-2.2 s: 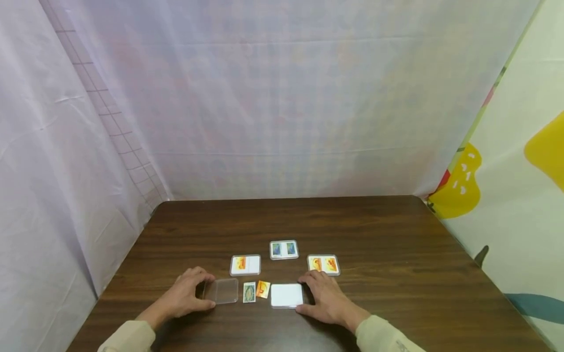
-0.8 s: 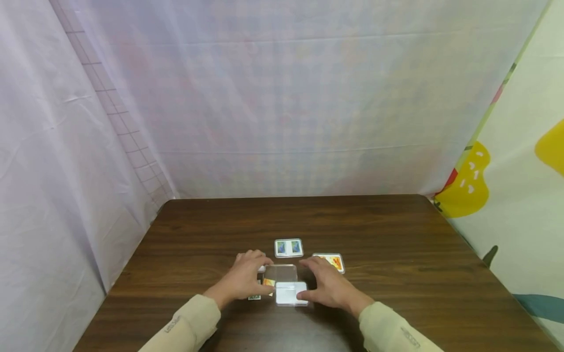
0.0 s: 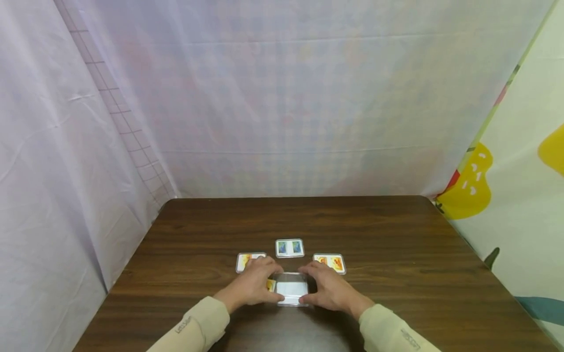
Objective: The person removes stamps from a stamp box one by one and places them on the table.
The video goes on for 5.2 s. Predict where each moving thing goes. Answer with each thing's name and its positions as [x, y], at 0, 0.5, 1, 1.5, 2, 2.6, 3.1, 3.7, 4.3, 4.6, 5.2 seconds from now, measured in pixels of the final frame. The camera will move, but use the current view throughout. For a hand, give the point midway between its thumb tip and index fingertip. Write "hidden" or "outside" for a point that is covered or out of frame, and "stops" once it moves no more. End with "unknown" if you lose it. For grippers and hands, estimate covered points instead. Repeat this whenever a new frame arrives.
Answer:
left hand: [291, 284] [291, 288] [292, 288] [292, 290] [292, 290] [294, 287] [302, 275] [317, 262] [324, 260] stops
right hand: [307, 282] [309, 286] [308, 288] [308, 289] [309, 290] [310, 289] [317, 284] [334, 262] [340, 257] stops

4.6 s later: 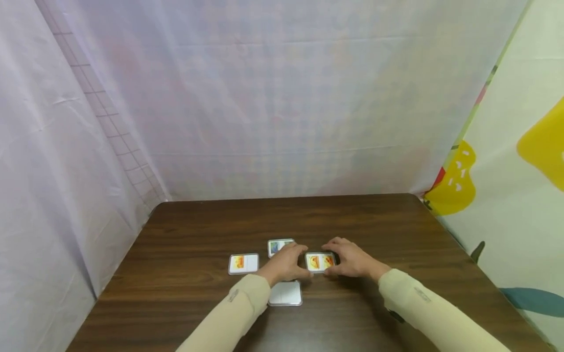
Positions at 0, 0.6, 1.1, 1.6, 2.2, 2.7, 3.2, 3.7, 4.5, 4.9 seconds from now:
clear plastic lid: [320, 261] [321, 262] [321, 263] [322, 265] [321, 265] [322, 265] [325, 262] [341, 255] [370, 260] [376, 264]
right hand: [330, 257] [331, 259] [332, 262] [332, 262] [332, 262] [331, 262] [336, 258] [349, 252] [377, 258] [383, 261]

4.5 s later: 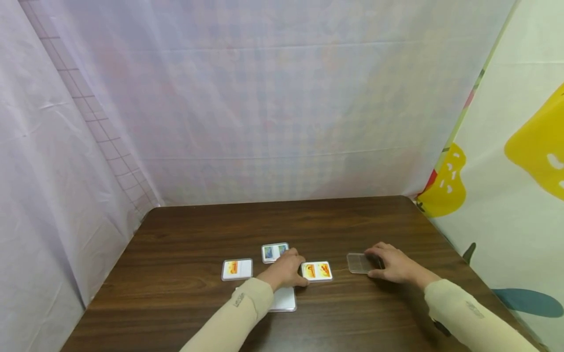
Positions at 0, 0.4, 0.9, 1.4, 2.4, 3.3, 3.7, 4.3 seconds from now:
right hand: [371, 260] [376, 263] [378, 262] [357, 247] [334, 256] [333, 261] [333, 260] [336, 256]

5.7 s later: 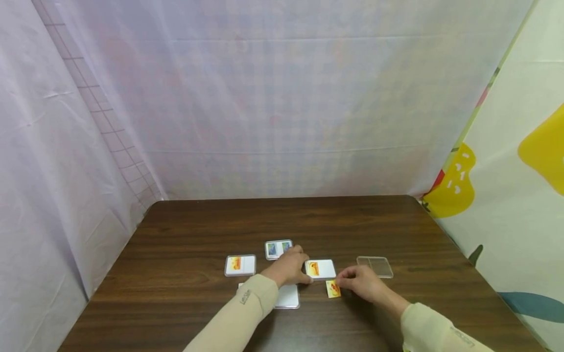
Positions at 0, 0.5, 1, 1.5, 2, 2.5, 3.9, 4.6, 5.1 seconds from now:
yellow and red stamp: [315, 269] [315, 269] [315, 269] [315, 269] [315, 269] [315, 269] [318, 264] [320, 261] [326, 258]
right hand: [342, 280] [341, 282] [340, 281] [336, 269] [334, 258] [330, 255] [329, 258] [332, 255] [337, 252]

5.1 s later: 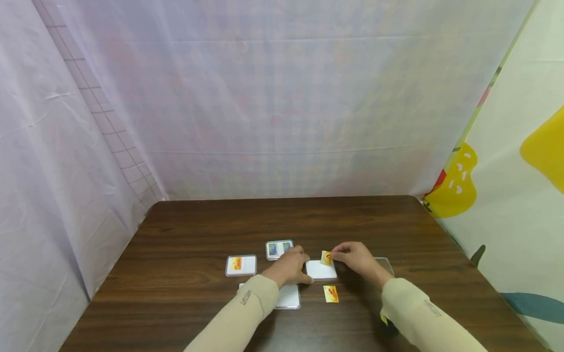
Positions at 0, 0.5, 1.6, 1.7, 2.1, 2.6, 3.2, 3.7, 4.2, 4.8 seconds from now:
yellow and red stamp: [327, 258] [337, 264] [347, 291] stops
right hand: [338, 253] [348, 259] [357, 282] [356, 282] [354, 284] [353, 283] [356, 279] [363, 271] [375, 264] [386, 264]

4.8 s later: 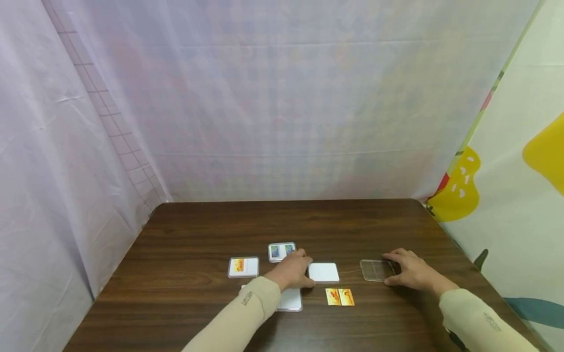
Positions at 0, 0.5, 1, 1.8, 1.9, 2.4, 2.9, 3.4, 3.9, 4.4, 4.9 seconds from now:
clear plastic lid: [378, 271] [378, 270] [372, 266] [350, 264] [346, 264] [331, 266] [325, 268] stops
left hand: [320, 270] [320, 264] [320, 260] [333, 258] [334, 258] [330, 262] [326, 264] [323, 267] stops
right hand: [388, 267] [388, 268] [382, 265] [361, 261] [357, 261] [345, 263] [340, 264] [338, 266] stops

